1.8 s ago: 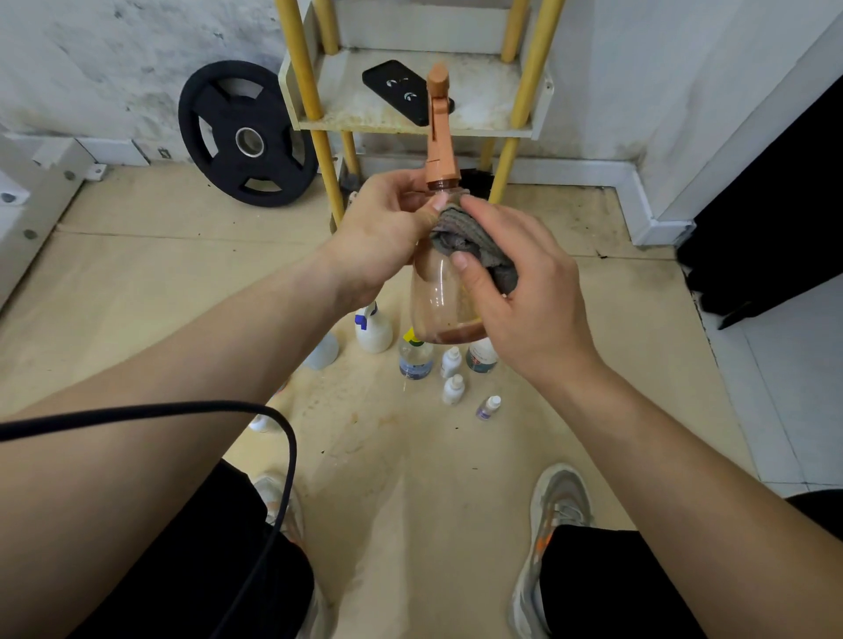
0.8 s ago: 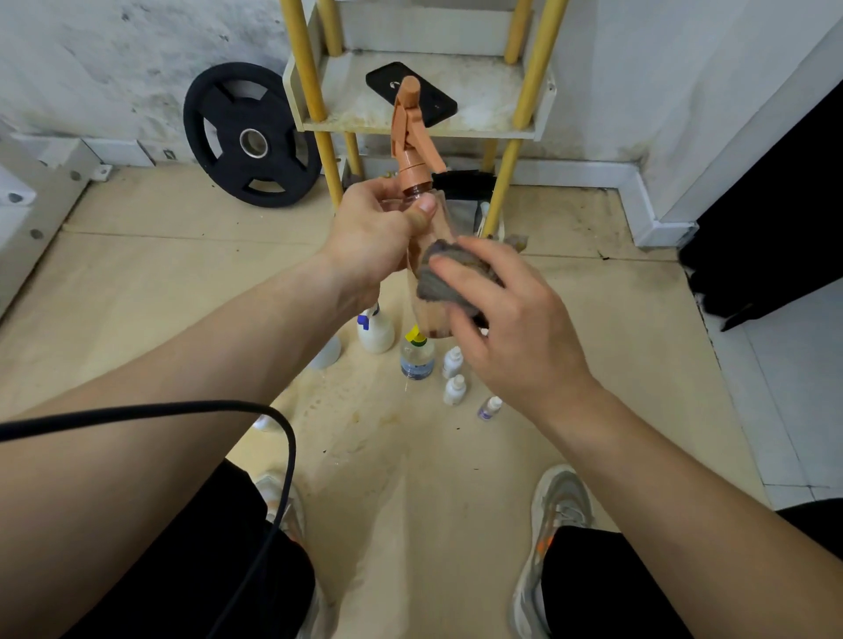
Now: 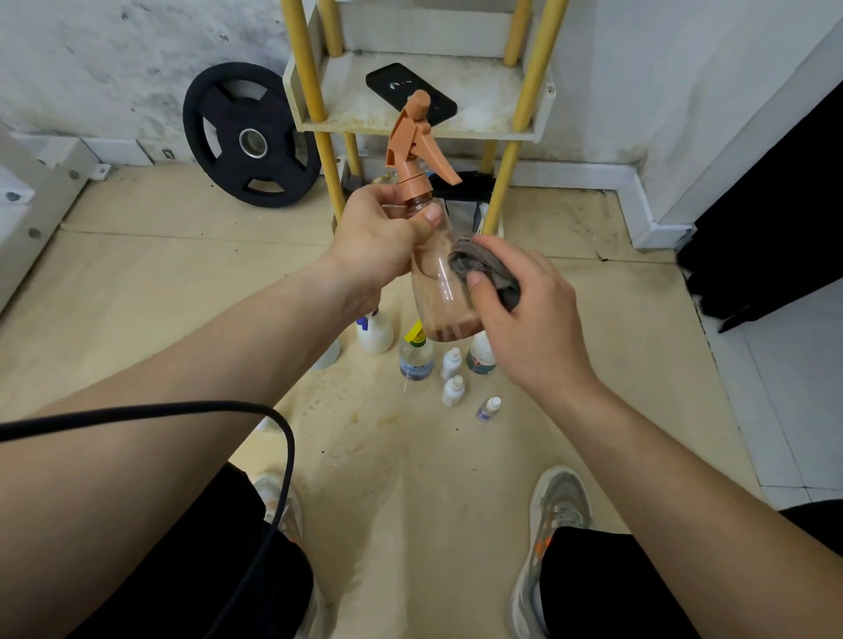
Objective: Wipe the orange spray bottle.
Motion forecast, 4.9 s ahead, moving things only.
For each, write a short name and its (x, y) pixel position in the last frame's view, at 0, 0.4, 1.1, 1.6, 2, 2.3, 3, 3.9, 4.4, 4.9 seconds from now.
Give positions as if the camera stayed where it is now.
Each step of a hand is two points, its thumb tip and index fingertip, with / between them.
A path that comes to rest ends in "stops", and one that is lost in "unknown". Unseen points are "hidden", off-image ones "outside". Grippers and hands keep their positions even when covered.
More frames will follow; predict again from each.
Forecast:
orange translucent spray bottle: (432, 245) (430, 238) (441, 233) (439, 230) (439, 229) (438, 253) (438, 252) (430, 243) (436, 244) (437, 248)
gray cleaning cloth: (485, 267) (514, 282) (514, 296) (511, 292) (509, 287) (462, 263) (477, 269) (495, 296) stops
left hand: (433, 210)/(422, 200) (428, 195)/(413, 189) (437, 198)/(451, 199) (432, 190)/(438, 186) (429, 189)/(436, 184) (446, 209)/(450, 208) (444, 211)/(442, 205) (446, 194)/(439, 193) (433, 224)/(446, 203) (458, 217)/(452, 202)
right hand: (478, 275)/(471, 241) (485, 275)/(496, 267) (492, 279)/(491, 275) (495, 275)/(486, 271) (497, 268)/(490, 254) (473, 265)/(464, 216) (484, 271)/(475, 230) (491, 290)/(485, 261) (495, 291)/(482, 266) (495, 290)/(478, 270)

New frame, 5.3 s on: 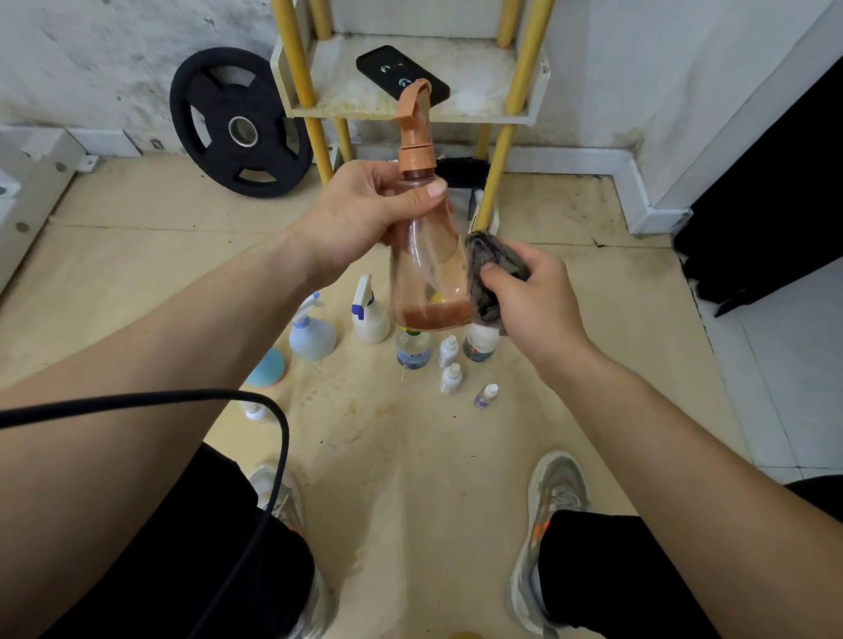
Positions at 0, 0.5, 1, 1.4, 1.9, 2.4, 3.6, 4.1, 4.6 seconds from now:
orange translucent spray bottle: (427, 229) (399, 230) (415, 252) (404, 248) (433, 236) (424, 232) (449, 250) (416, 231) (404, 237)
gray cleaning cloth: (491, 273) (437, 288) (469, 267) (467, 277) (498, 281) (486, 248) (502, 280) (444, 282) (441, 289)
left hand: (443, 192)/(438, 198) (419, 177)/(408, 197) (435, 193)/(421, 214) (424, 190)/(405, 211) (420, 219)/(434, 195) (429, 205)/(433, 208) (452, 218)/(469, 225) (426, 194)/(429, 203) (414, 197)/(410, 210)
right hand: (488, 263)/(472, 238) (440, 314)/(426, 266) (468, 263)/(459, 224) (460, 281)/(464, 239) (487, 271)/(477, 246) (486, 251)/(478, 206) (496, 274)/(470, 256) (444, 306)/(438, 252) (448, 305)/(436, 250)

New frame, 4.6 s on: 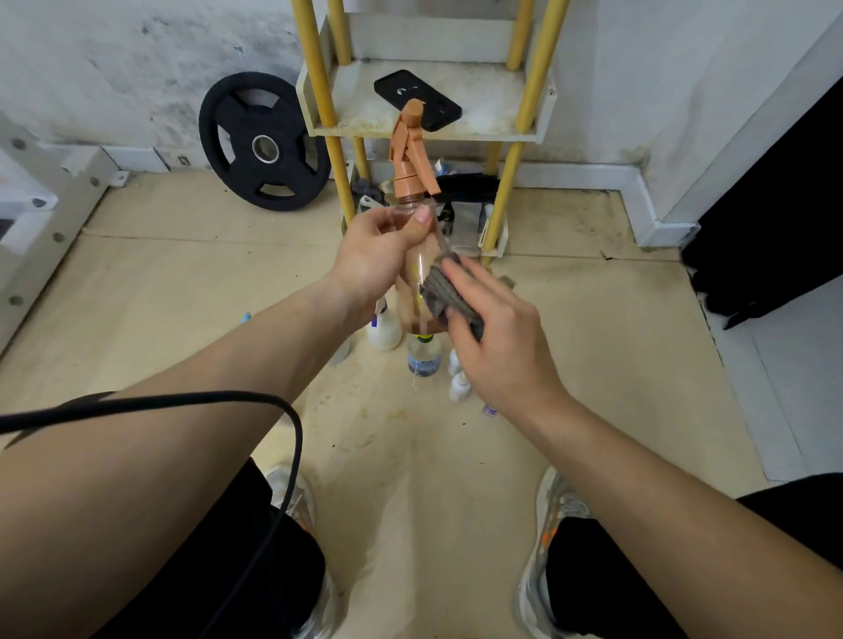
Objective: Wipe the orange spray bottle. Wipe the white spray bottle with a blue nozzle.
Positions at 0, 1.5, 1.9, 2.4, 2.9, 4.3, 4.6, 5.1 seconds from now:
orange translucent spray bottle: (420, 245) (422, 363) (431, 366) (415, 390) stops
white spray bottle with blue nozzle: (383, 328) (383, 328) (383, 328) (383, 328) (383, 328) (375, 287) (408, 285) (412, 310)
gray cleaning cloth: (453, 294) (446, 441) (443, 440) (425, 414) (405, 380) (479, 228) (482, 209) (460, 211)
left hand: (429, 209)/(425, 221) (441, 391)/(421, 381) (444, 389)/(424, 375) (387, 362)/(366, 347) (385, 316)/(360, 308) (352, 188)/(359, 183) (395, 208)/(394, 200) (406, 213)/(406, 216)
right hand: (460, 309)/(449, 258) (450, 430)/(442, 432) (448, 428)/(440, 432) (426, 399)/(412, 393) (409, 361)/(399, 354) (500, 217)/(475, 193) (486, 199)/(470, 148) (465, 218)/(456, 165)

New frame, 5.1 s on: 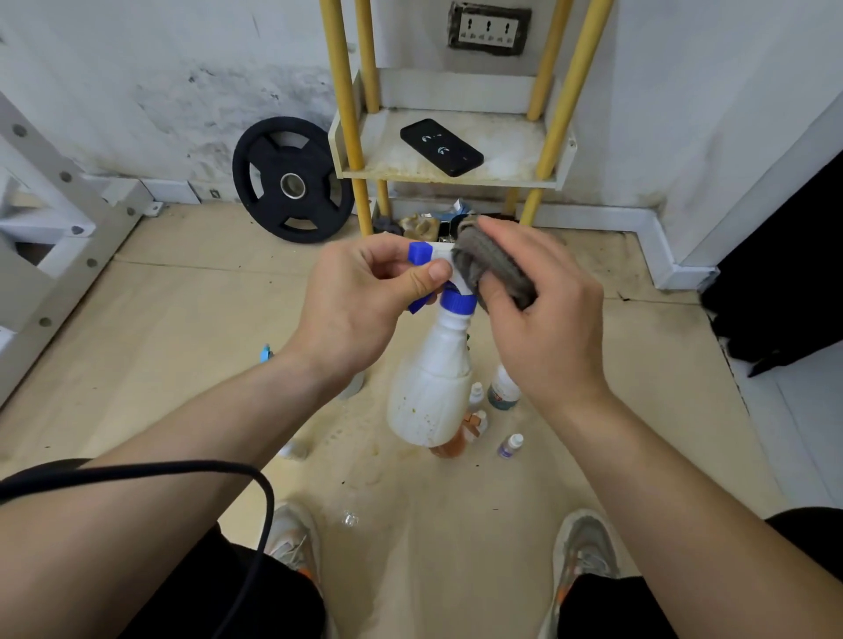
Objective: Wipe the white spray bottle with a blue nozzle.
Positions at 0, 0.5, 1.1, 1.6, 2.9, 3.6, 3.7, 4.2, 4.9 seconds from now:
white spray bottle with blue nozzle: (440, 361) (433, 355) (431, 347) (422, 356) (434, 372) (447, 346) (441, 346) (444, 341) (439, 334)
gray cleaning cloth: (489, 264) (467, 266) (499, 270) (500, 289) (486, 298) (486, 272) (453, 293) (488, 280) (461, 287)
left hand: (436, 264)/(436, 266) (431, 272)/(430, 272) (420, 261)/(426, 260) (409, 266)/(419, 266) (466, 325)/(433, 284) (438, 291)/(445, 262) (436, 291)/(443, 260) (434, 296)/(441, 262) (426, 261)/(438, 240)
right hand: (493, 270)/(486, 220) (474, 273)/(464, 221) (496, 265)/(484, 222) (486, 277)/(471, 248) (461, 283)/(469, 269) (471, 267)/(474, 245) (447, 289)/(446, 265) (483, 271)/(477, 242) (457, 296)/(456, 277)

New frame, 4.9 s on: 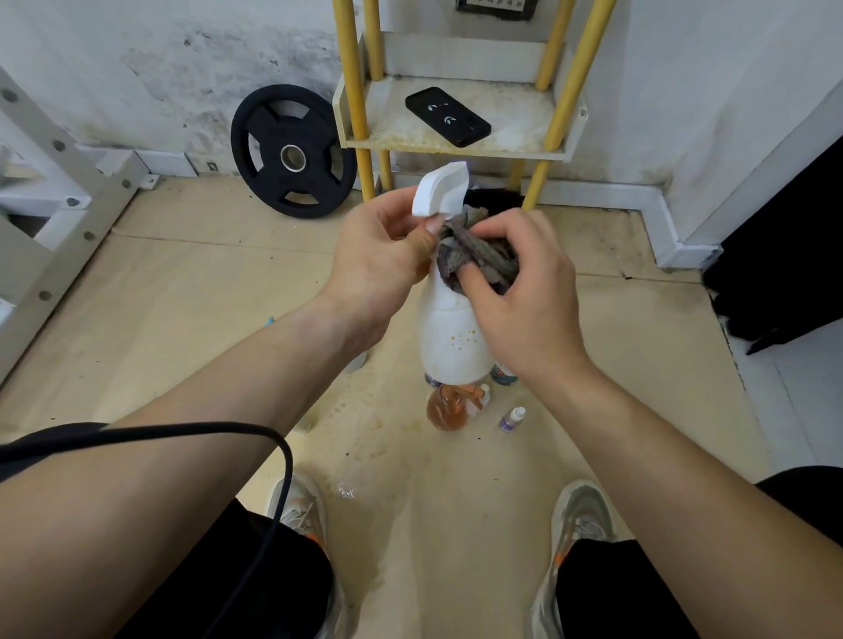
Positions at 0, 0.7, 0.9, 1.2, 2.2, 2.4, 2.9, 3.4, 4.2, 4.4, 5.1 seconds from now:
white spray bottle with blue nozzle: (450, 300) (424, 276) (422, 269) (421, 265) (376, 441) (376, 441) (378, 425) (387, 418) (415, 268) (427, 269) (422, 281)
gray cleaning cloth: (474, 252) (496, 302) (497, 317) (493, 315) (434, 374) (432, 411) (442, 452) (444, 437) (501, 301) (481, 276) (446, 278)
left hand: (438, 225)/(451, 204) (387, 202)/(410, 195) (369, 192)/(393, 188) (392, 200)/(413, 215) (390, 370)/(402, 363) (361, 434)/(386, 426) (386, 457)/(392, 461) (394, 440)/(391, 418) (403, 208)/(404, 215) (421, 206)/(432, 217) (431, 216)/(429, 228)
right hand: (470, 261)/(470, 241) (497, 283)/(486, 273) (493, 294)/(476, 286) (477, 300)/(472, 292) (429, 362)/(427, 352) (427, 398)/(426, 389) (438, 439)/(435, 431) (438, 421)/(434, 415) (495, 281)/(481, 254) (474, 281)/(456, 240) (448, 291)/(435, 245)

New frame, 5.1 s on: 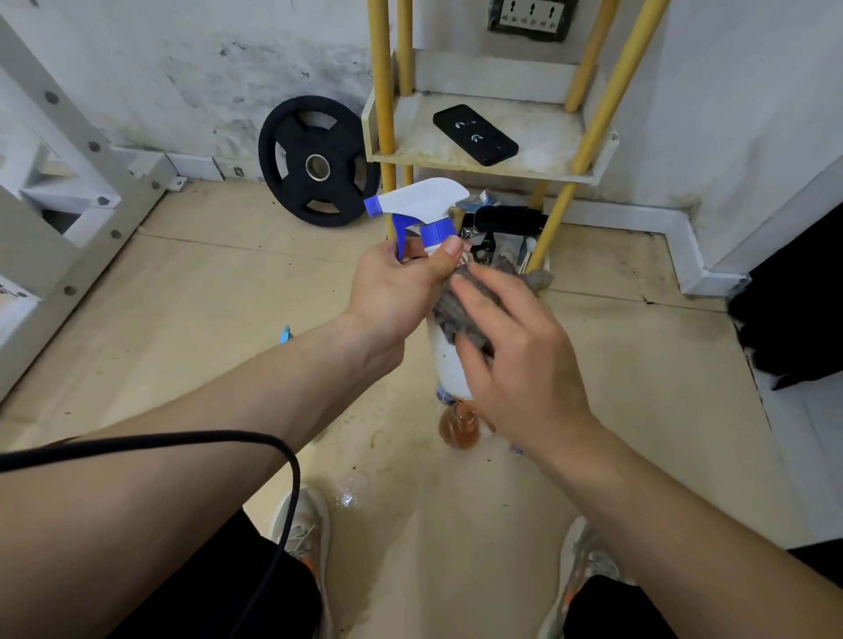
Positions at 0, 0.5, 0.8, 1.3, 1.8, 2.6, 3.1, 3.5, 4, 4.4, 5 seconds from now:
white spray bottle with blue nozzle: (448, 310) (431, 283) (462, 321) (452, 289) (479, 285) (454, 292) (449, 289) (456, 289) (462, 301) (462, 288) (481, 266)
gray cleaning cloth: (472, 306) (493, 333) (489, 316) (517, 357) (539, 367) (491, 309) (497, 307) (493, 310) (503, 312) (527, 353) (533, 360)
left hand: (460, 241)/(457, 253) (411, 217)/(412, 228) (464, 252)/(457, 260) (433, 221)/(428, 236) (459, 252)/(471, 231) (452, 241)/(452, 258) (442, 239)/(432, 259) (446, 238)/(445, 254) (452, 249)/(453, 264) (441, 231)/(437, 253) (459, 211)/(474, 230)
right hand: (473, 319)/(462, 271) (492, 336)/(483, 297) (491, 315)/(479, 280) (517, 329)/(497, 330) (528, 325)/(505, 328) (486, 343)/(476, 286) (490, 337)/(479, 275) (495, 331)/(488, 271) (489, 317)/(489, 274) (520, 299)/(514, 289) (543, 286)/(514, 290)

